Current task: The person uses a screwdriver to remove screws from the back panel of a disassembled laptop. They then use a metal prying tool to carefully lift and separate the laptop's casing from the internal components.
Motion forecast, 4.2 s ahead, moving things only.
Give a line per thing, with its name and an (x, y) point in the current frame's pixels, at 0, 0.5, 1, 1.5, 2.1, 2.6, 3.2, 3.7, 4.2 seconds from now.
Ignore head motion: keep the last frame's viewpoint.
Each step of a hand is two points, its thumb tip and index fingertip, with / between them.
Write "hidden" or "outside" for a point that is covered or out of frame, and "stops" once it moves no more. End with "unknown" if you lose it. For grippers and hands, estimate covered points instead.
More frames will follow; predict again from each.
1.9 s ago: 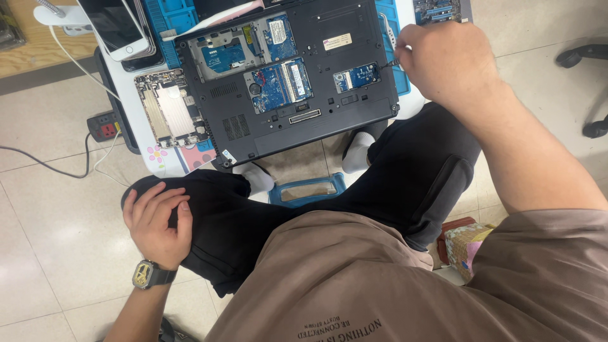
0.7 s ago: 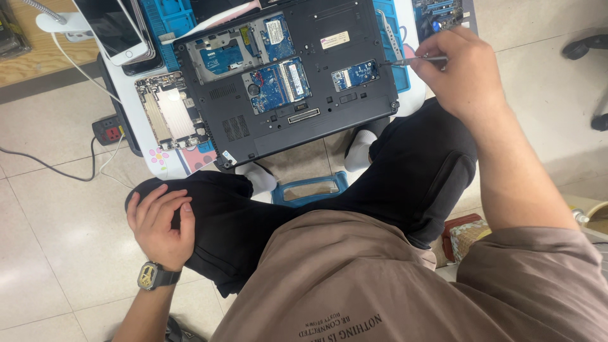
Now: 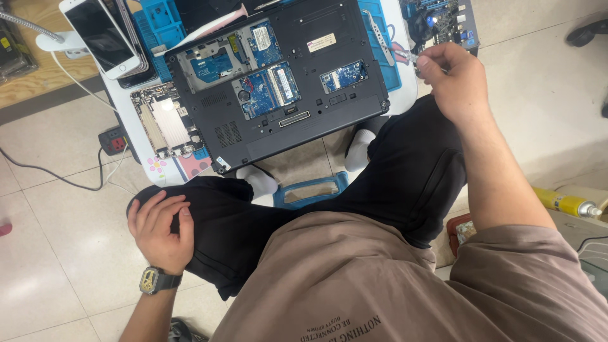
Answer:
small screwdriver: (416, 60) (387, 81) (385, 81) (385, 81) hidden hidden hidden hidden hidden
curved metal tweezers (prying tool): (379, 37) (379, 37) (379, 36) (399, 58) (403, 72) (419, 56) (419, 49) (408, 39) (403, 40)
right hand: (422, 59)/(421, 60) (390, 77)/(388, 75) (382, 48)/(388, 41) (421, 63)/(416, 67) (420, 79)/(429, 75) (434, 48)/(441, 35) (444, 23)/(424, 40) (402, 29)/(400, 41) (393, 32)/(399, 41)

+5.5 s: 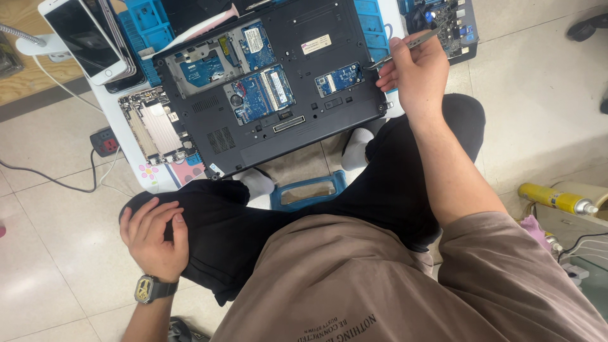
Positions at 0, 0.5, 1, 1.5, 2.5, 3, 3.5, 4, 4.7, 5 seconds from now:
right hand: (395, 40)/(397, 47) (393, 38)/(395, 47) (389, 44)/(393, 51) (394, 42)/(396, 49) (395, 42)/(397, 49) (377, 45)/(382, 52) (383, 43)/(388, 53) (382, 42)/(385, 52) (379, 44)/(381, 53) (386, 46)/(385, 55)

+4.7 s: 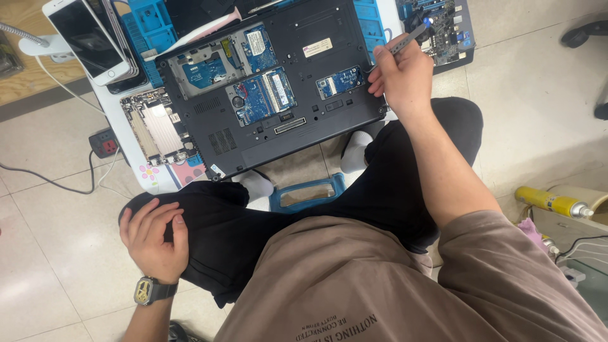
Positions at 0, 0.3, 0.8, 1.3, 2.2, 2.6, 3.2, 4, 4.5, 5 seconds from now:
curved metal tweezers (prying tool): (399, 47) (405, 51) (391, 70) (388, 65) (390, 52) (399, 44) (396, 36) (372, 44) (385, 50) (381, 56)
left hand: (175, 215)/(181, 214) (175, 215)/(181, 214) (175, 215)/(182, 214) (176, 215)/(182, 214) (176, 215)/(182, 214) (175, 215)/(181, 215) (183, 204)/(185, 207) (378, 114)/(356, 80) (382, 120)/(358, 79) (381, 120)/(357, 81)
right hand: (379, 48)/(381, 57) (386, 50)/(385, 58) (376, 70)/(382, 71) (374, 65)/(380, 69) (374, 56)/(380, 61) (380, 45)/(383, 54) (375, 43)/(379, 50) (363, 55)/(366, 53) (375, 56)/(374, 59) (374, 62)/(373, 66)

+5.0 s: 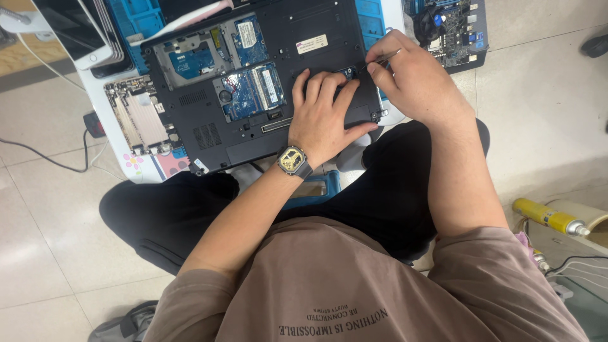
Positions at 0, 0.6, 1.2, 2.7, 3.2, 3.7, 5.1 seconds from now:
curved metal tweezers (prying tool): (382, 59) (383, 64) (392, 69) (384, 51) (381, 61) (370, 72) (393, 50)
left hand: (377, 126)/(354, 83) (375, 128)/(353, 83) (376, 128)/(354, 85) (377, 127)/(357, 80) (377, 127)/(357, 80) (377, 127)/(357, 80) (364, 102)/(352, 78)
right hand: (373, 65)/(373, 68) (369, 69)/(366, 60) (375, 73)/(373, 67) (371, 60)/(371, 53) (369, 66)/(371, 58) (363, 75)/(365, 69) (376, 59)/(380, 52)

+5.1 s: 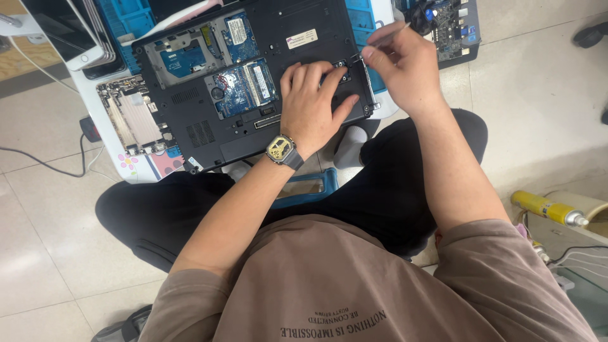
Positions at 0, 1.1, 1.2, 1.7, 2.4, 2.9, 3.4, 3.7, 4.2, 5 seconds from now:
curved metal tweezers (prying tool): (383, 41) (362, 65) (374, 47) (384, 39) (426, 8) outside (414, 4) (411, 25) (404, 56) (383, 50)
left hand: (356, 94)/(343, 70) (357, 98)/(343, 71) (357, 98)/(344, 71) (353, 79)/(348, 63) (349, 12)/(340, 21) (343, 13)/(349, 9) (304, 114)/(299, 117) (322, 214)/(324, 207) (317, 200)/(314, 193) (314, 197)/(308, 189)
right hand: (366, 51)/(370, 43) (352, 65)/(352, 60) (361, 54)/(364, 50) (365, 50)/(370, 45) (411, 8)/(413, 5) (402, 3)/(405, 0) (392, 6)/(398, 6) (387, 28)/(393, 24) (381, 53)/(382, 53) (380, 43)/(378, 43)

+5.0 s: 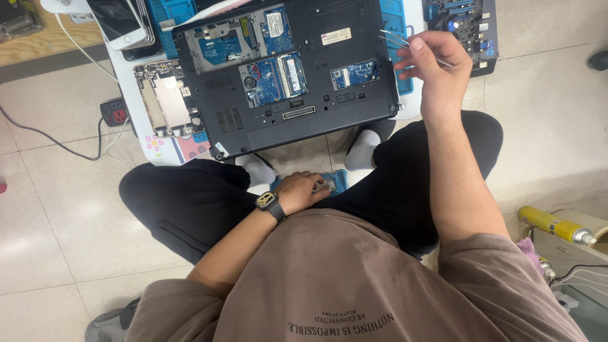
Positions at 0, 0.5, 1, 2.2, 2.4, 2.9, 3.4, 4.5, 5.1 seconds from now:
small screwdriver: hidden hidden hidden hidden (402, 98) (405, 103) (401, 107) (404, 112) (394, 106)
curved metal tweezers (prying tool): (416, 48) (420, 58) (404, 47) (395, 59) stops
left hand: (329, 193)/(322, 186) (331, 194)/(326, 184) (330, 194)/(323, 185) (330, 193)/(324, 182) (330, 194)/(324, 182) (329, 192)/(323, 182) (336, 192)/(332, 181) (378, 118)/(396, 117) (367, 107)/(395, 117)
right hand: (414, 41)/(411, 42) (425, 67)/(428, 59) (405, 54)/(409, 43) (402, 117)/(403, 101) (405, 110)/(405, 104) (409, 106)/(403, 92) (409, 116)/(401, 97) (415, 110)/(427, 121) (426, 113)/(422, 117)

